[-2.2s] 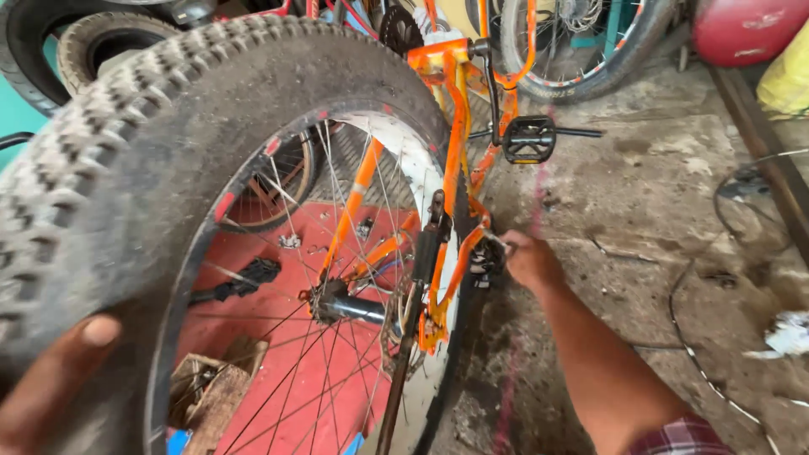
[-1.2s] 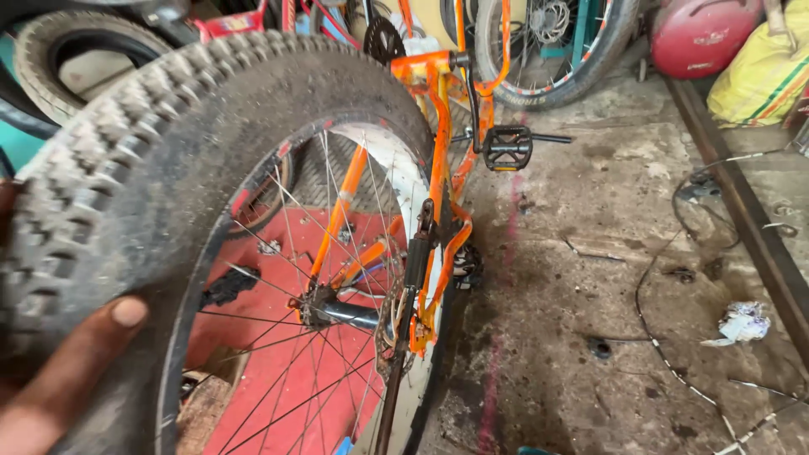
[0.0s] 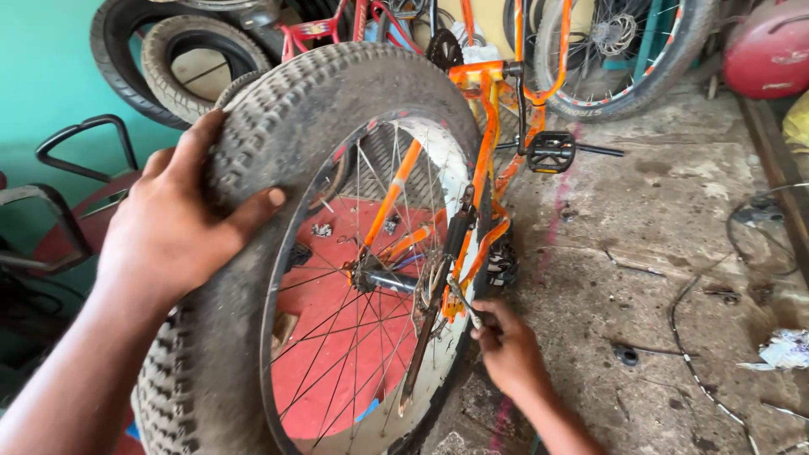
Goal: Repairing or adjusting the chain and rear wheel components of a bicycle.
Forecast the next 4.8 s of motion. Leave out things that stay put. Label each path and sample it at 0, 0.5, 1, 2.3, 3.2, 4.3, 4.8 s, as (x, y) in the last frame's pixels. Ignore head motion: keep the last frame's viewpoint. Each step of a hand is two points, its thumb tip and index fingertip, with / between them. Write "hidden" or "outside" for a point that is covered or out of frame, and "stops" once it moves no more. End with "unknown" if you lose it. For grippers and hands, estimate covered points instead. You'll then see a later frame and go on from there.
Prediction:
fat-tire bicycle wheel: (322, 259) (330, 279) (283, 284) (242, 341) (270, 343) (252, 308) (328, 320)
small cleaning brush: (469, 308) hidden hidden (373, 385) (366, 316) (374, 291) (376, 300)
left hand: (275, 203)/(204, 113) (266, 224)/(185, 127) (239, 278)/(158, 195) (208, 316)/(131, 217) (231, 331)/(152, 227) (234, 362)/(142, 270) (264, 323)/(195, 221)
right hand: (475, 327)/(470, 311) (556, 416)/(539, 402) outside (373, 416)/(376, 390) (361, 332)/(372, 303) (371, 296)/(374, 272) (378, 305)/(381, 283)

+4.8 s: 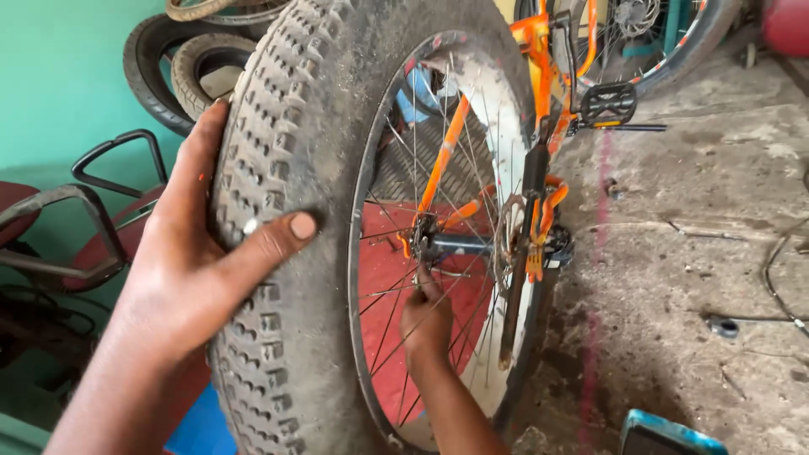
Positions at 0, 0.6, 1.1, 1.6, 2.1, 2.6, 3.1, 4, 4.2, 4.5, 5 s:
fat-tire bicycle wheel: (386, 234) (387, 240) (383, 229) (379, 220) (373, 228) (363, 244) (327, 223) (396, 228) (396, 210) (398, 203) (365, 197)
small cleaning brush: (420, 276) (424, 271) (421, 274) (426, 264) (425, 274) (432, 327) (453, 338) (487, 356) (473, 356) (437, 304) (425, 261)
left hand: (308, 224)/(222, 105) (304, 245)/(217, 121) (297, 251)/(209, 130) (294, 254)/(215, 147) (293, 256)/(212, 143) (199, 258)/(205, 188) (185, 291)/(218, 242) (251, 284)/(205, 198) (282, 313)/(227, 208) (287, 306)/(219, 194) (272, 289)/(196, 196)
right hand: (422, 280)/(424, 257) (417, 298)/(425, 257) (412, 295)/(413, 276) (420, 274)/(414, 262) (420, 286)/(426, 260) (463, 358)/(454, 341) outside (501, 376)/(489, 360) (484, 371)/(472, 360) (435, 320)/(434, 300) (419, 278)/(421, 262)

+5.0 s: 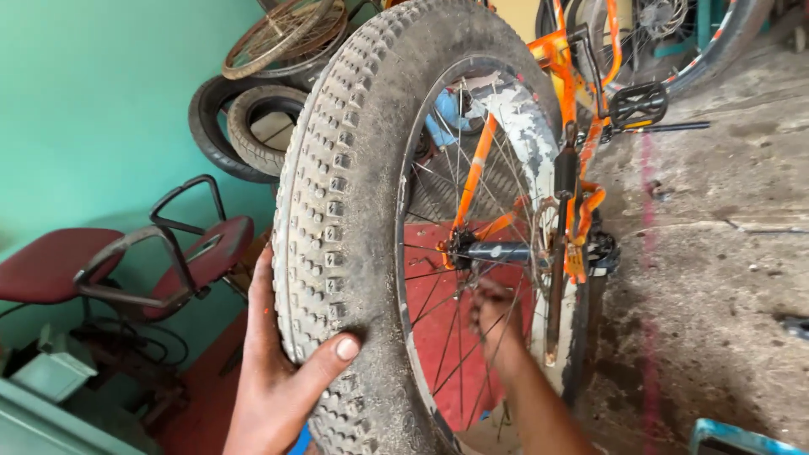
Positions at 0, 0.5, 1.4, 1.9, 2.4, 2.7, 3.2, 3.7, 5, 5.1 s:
fat-tire bicycle wheel: (427, 240) (431, 235) (445, 242) (442, 241) (456, 254) (446, 259) (427, 244) stops
small cleaning brush: (477, 288) (476, 297) (483, 283) (511, 275) (538, 336) (578, 399) (515, 319) (494, 271) (485, 298) (474, 294)
left hand: (348, 337)/(273, 250) (357, 322)/(279, 241) (364, 315)/(294, 233) (348, 360)/(302, 254) (347, 327)/(290, 237) (350, 335)/(289, 238) (351, 333)/(279, 237) (352, 325)/(280, 234) (334, 305)/(279, 246) (334, 305)/(281, 244)
right hand: (472, 306)/(472, 289) (482, 298)/(483, 290) (492, 290)/(492, 289) (506, 291)/(502, 289) (542, 368)/(528, 365) (577, 401)/(572, 402) (509, 318)/(497, 311) (496, 283)/(489, 285) (481, 293)/(482, 279) (480, 303)/(479, 287)

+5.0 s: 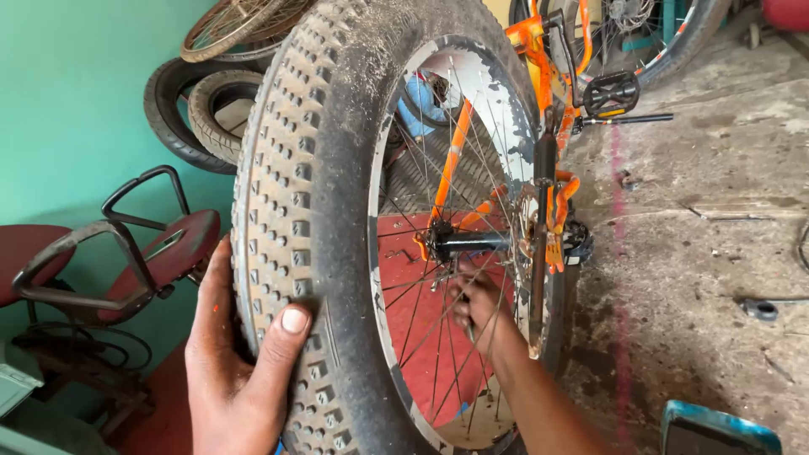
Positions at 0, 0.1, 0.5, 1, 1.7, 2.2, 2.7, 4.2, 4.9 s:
fat-tire bicycle wheel: (399, 234) (398, 233) (402, 236) (403, 236) (395, 241) (377, 258) (341, 283) (321, 290) (323, 294)
small cleaning brush: (460, 293) (449, 290) (461, 309) (470, 280) (461, 298) hidden hidden (482, 277) (472, 287)
left hand: (297, 304)/(235, 240) (298, 304)/(238, 238) (298, 302)/(241, 239) (302, 310)/(243, 243) (299, 318)/(234, 239) (227, 334)/(201, 230) (241, 301)/(236, 237) (258, 355)/(209, 237) (264, 405)/(213, 250)
right hand: (456, 288)/(456, 274) (455, 298)/(454, 282) (461, 303)/(460, 288) (464, 283)/(464, 275) (462, 302)/(461, 289) (625, 388)/(622, 376) outside (484, 281)/(485, 264) (461, 296)/(462, 276)

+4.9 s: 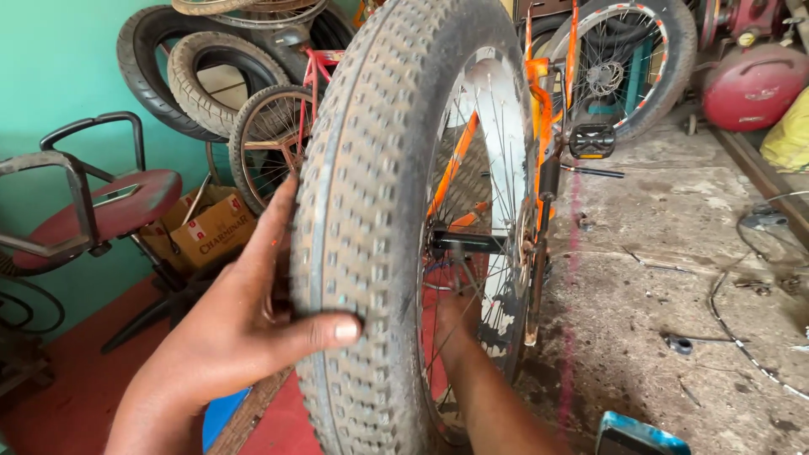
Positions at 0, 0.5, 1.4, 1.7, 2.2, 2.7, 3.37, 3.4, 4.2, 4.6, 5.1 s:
fat-tire bicycle wheel: (411, 234) (420, 234) (420, 241) (421, 239) (419, 242) (416, 231) (415, 231) (416, 231) (420, 240) (429, 245) (427, 227)
small cleaning brush: (456, 278) (460, 262) (519, 369) (481, 336) (464, 318) (447, 268) (452, 270) (451, 272) (516, 371) (490, 328) (491, 283)
left hand: (355, 327)/(297, 182) (352, 289)/(289, 177) (355, 230)/(273, 143) (356, 275)/(296, 173) (364, 276)/(301, 172) (366, 258)/(299, 168) (332, 304)/(282, 190) (331, 319)/(286, 197) (342, 288)/(296, 179) (369, 300)/(303, 188) (387, 287)/(313, 181)
right hand: (446, 285)/(447, 267) (447, 281)/(442, 276) (521, 379)/(511, 365) (487, 363)/(485, 350) (456, 323)/(449, 319) (454, 276)/(451, 269) (452, 287)/(449, 275) (451, 289)/(447, 279) (518, 367)/(504, 362) (495, 346)/(487, 339) (492, 282)/(481, 279)

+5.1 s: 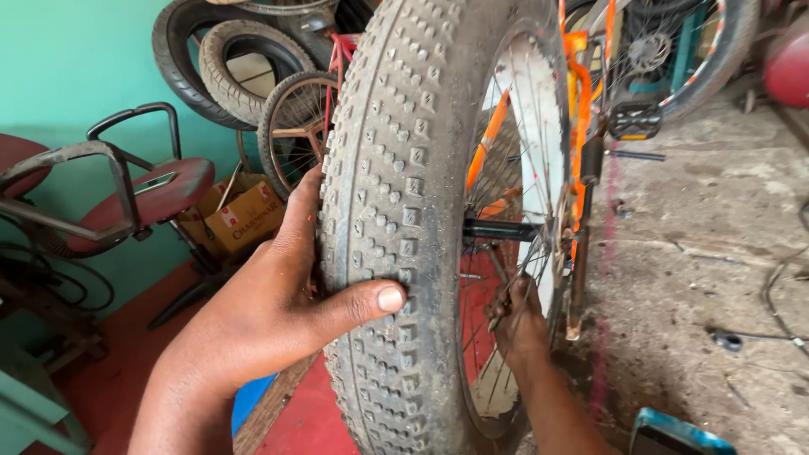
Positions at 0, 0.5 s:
small cleaning brush: (516, 278) (499, 260)
right hand: (517, 277)/(505, 272) (491, 274)/(486, 273)

